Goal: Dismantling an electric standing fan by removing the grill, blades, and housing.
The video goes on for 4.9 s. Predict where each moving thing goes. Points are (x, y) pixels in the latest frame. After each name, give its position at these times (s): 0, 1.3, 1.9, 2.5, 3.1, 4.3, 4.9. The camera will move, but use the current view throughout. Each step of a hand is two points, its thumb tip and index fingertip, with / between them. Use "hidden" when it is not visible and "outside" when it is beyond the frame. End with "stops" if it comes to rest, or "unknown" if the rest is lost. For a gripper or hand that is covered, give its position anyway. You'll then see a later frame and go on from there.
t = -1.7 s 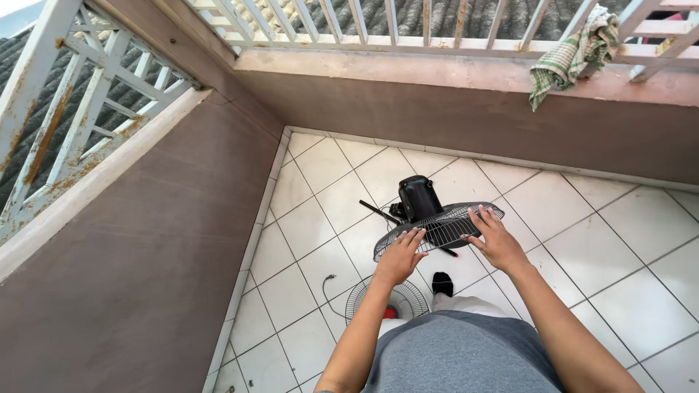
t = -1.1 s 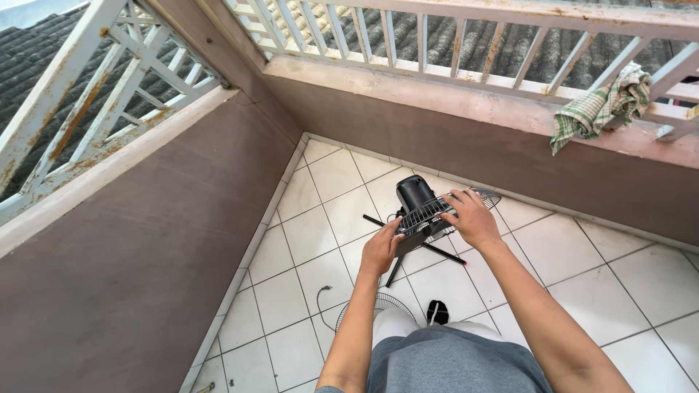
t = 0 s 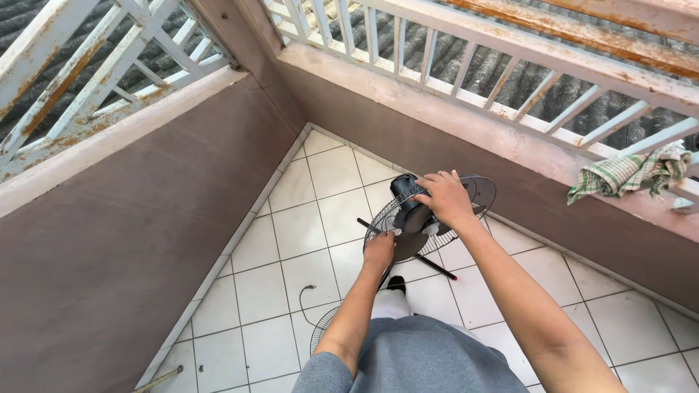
dark three-blade fan propeller: (429, 222) (413, 211) (413, 212) (414, 212) (410, 207) stops
white round blade cap: (441, 229) (425, 218) (427, 221) (429, 222) (433, 219) stops
left hand: (395, 244)/(390, 238) (385, 225)/(388, 222) (386, 228)/(391, 226) (387, 227)/(391, 225) (395, 228)/(397, 226) stops
right hand: (414, 198)/(418, 181) (432, 212)/(420, 220) (430, 215)/(429, 222) (425, 219)/(429, 228) (435, 216)/(435, 227) (436, 228)/(435, 227) (433, 215)/(439, 219)

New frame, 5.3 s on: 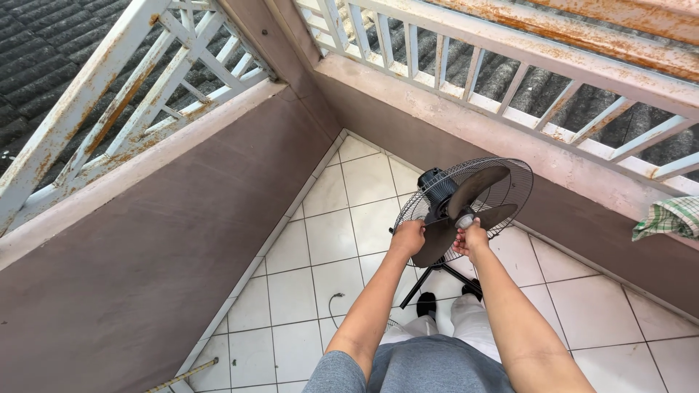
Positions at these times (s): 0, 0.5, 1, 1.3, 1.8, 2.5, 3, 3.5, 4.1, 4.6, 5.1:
dark three-blade fan propeller: (459, 216) (456, 217) (455, 219) (454, 220) (454, 226) (456, 227) stops
white round blade cap: (464, 221) (462, 221) (461, 225) (460, 226) (461, 233) (462, 233) (461, 233) (463, 232) (465, 234) stops
right hand: (476, 217)/(458, 232) (459, 224)/(467, 224) (472, 219)/(459, 236) (461, 221)/(465, 228) (470, 226)/(459, 232) (464, 232)/(466, 234) (467, 227)/(466, 233) (467, 230)/(472, 230) (469, 229)/(474, 229) (473, 234)/(476, 239) (475, 233)/(466, 243)

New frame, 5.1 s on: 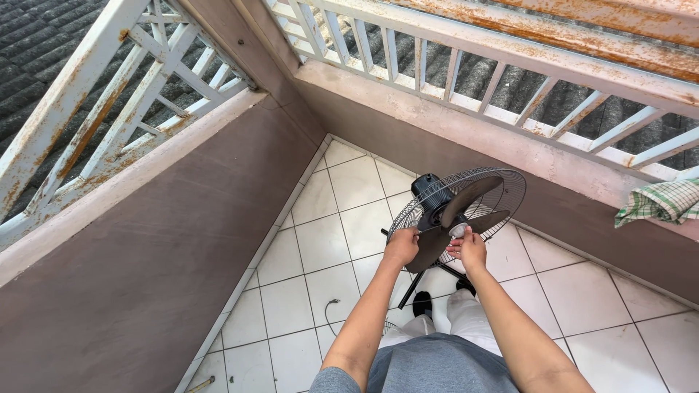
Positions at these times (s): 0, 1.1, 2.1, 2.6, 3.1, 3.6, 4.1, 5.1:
dark three-blade fan propeller: (451, 225) (454, 227) (453, 224) (452, 225) (452, 227) (455, 228) (453, 238) (467, 288)
white round blade cap: (458, 230) (460, 231) (459, 230) (459, 232) (460, 234) (464, 235) (463, 244) (534, 290)
left hand: (416, 237)/(417, 234) (417, 236)/(419, 233) (416, 235)/(417, 232) (415, 236)/(417, 233) (414, 237)/(415, 234) (416, 238)/(418, 237) (419, 255)/(421, 253) (473, 301)/(465, 288)
right hand: (468, 226)/(459, 236) (464, 225)/(467, 228) (458, 229)/(466, 227) (466, 226)/(465, 231) (471, 230)/(459, 239) (463, 238)/(480, 216) (459, 249)/(472, 226) (526, 290)/(532, 274)

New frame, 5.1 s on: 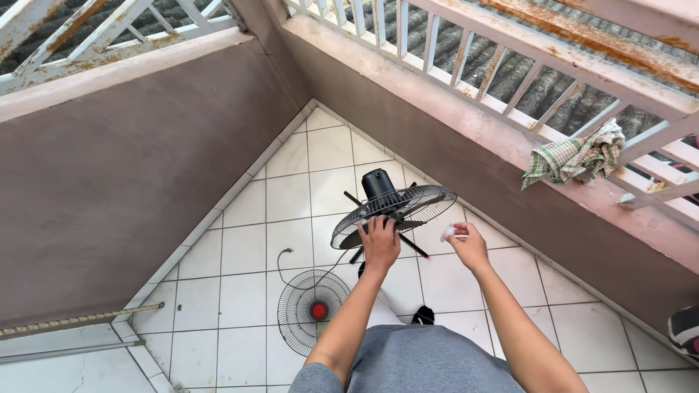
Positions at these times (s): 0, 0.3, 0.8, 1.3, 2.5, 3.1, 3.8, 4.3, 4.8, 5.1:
dark three-blade fan propeller: (388, 219) (388, 219) (388, 219) (388, 219) (388, 219) (388, 219) (388, 219) (388, 219) (393, 189) (396, 192)
white round blade cap: (449, 234) (499, 236) (528, 224) (510, 198) (507, 163) (491, 141) stops
left hand: (396, 232)/(392, 221) (446, 239)/(446, 226) (464, 198)/(466, 178) (466, 182)/(463, 163) (446, 185)/(439, 175) (391, 193)/(387, 189) (384, 215)/(374, 202) (384, 175)/(374, 172) (378, 166)/(370, 163) (379, 169)/(370, 165)
right hand: (445, 236)/(454, 226) (496, 239)/(505, 231) (525, 228)/(537, 219) (507, 202)/(518, 196) (506, 176)/(520, 163) (455, 188)/(453, 179) (429, 221)/(432, 216) (405, 218)/(412, 220) (404, 191)/(399, 200) (407, 193)/(402, 197)

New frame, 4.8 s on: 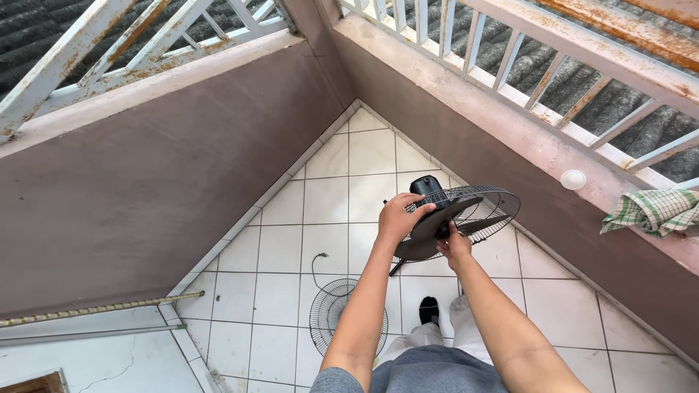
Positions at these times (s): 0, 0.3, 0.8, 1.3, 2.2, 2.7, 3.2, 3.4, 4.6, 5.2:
dark three-blade fan propeller: (443, 226) (445, 229) (443, 230) (441, 228) (423, 242) (423, 242) (410, 248) (408, 245) (418, 246) (420, 250)
left hand: (433, 207)/(422, 199) (433, 210)/(421, 202) (431, 210)/(419, 203) (427, 215)/(416, 208) (418, 282)/(409, 280) (413, 275)/(400, 271) (415, 268)/(394, 261) (414, 262)/(395, 254) (413, 257)/(404, 246) (417, 261)/(409, 253)
right hand: (450, 221)/(443, 229) (453, 224)/(446, 226) (449, 226)/(447, 228) (447, 232)/(450, 231) (459, 256)/(457, 249) (436, 265)/(433, 253) (426, 261)/(422, 237) (423, 257)/(421, 231) (422, 251)/(432, 238) (426, 254)/(432, 244)

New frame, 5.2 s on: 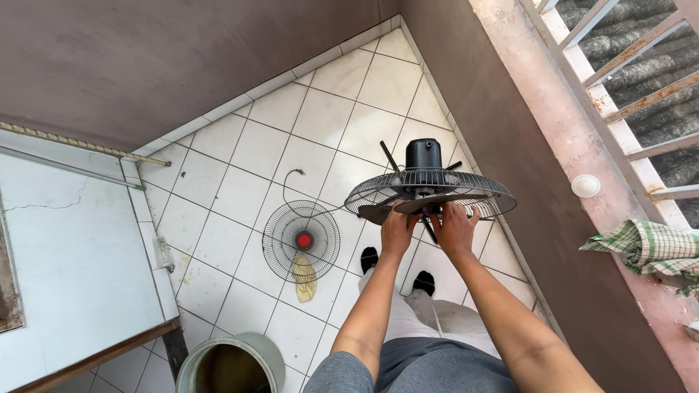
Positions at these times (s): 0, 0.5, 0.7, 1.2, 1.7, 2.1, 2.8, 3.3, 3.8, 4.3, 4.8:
dark three-blade fan propeller: (428, 205) (423, 211) (422, 210) (425, 213) (432, 216) (432, 236) (463, 264) (499, 310) (400, 367) outside (321, 352)
left hand: (420, 214)/(415, 203) (414, 218)/(412, 204) (416, 218)/(411, 205) (403, 222)/(379, 204) (432, 209)/(424, 183) (432, 209)/(427, 180) (407, 261)/(387, 229) (400, 320)/(391, 296) outside/(372, 391) outside (302, 388)/(304, 379)
right hand: (430, 212)/(440, 206) (420, 217)/(426, 207) (421, 219)/(429, 209) (426, 215)/(434, 208) (433, 217)/(435, 210) (437, 234)/(438, 225) (465, 270)/(479, 260) (508, 319)/(522, 313) (412, 373)/(413, 371) outside (357, 364)/(359, 360)

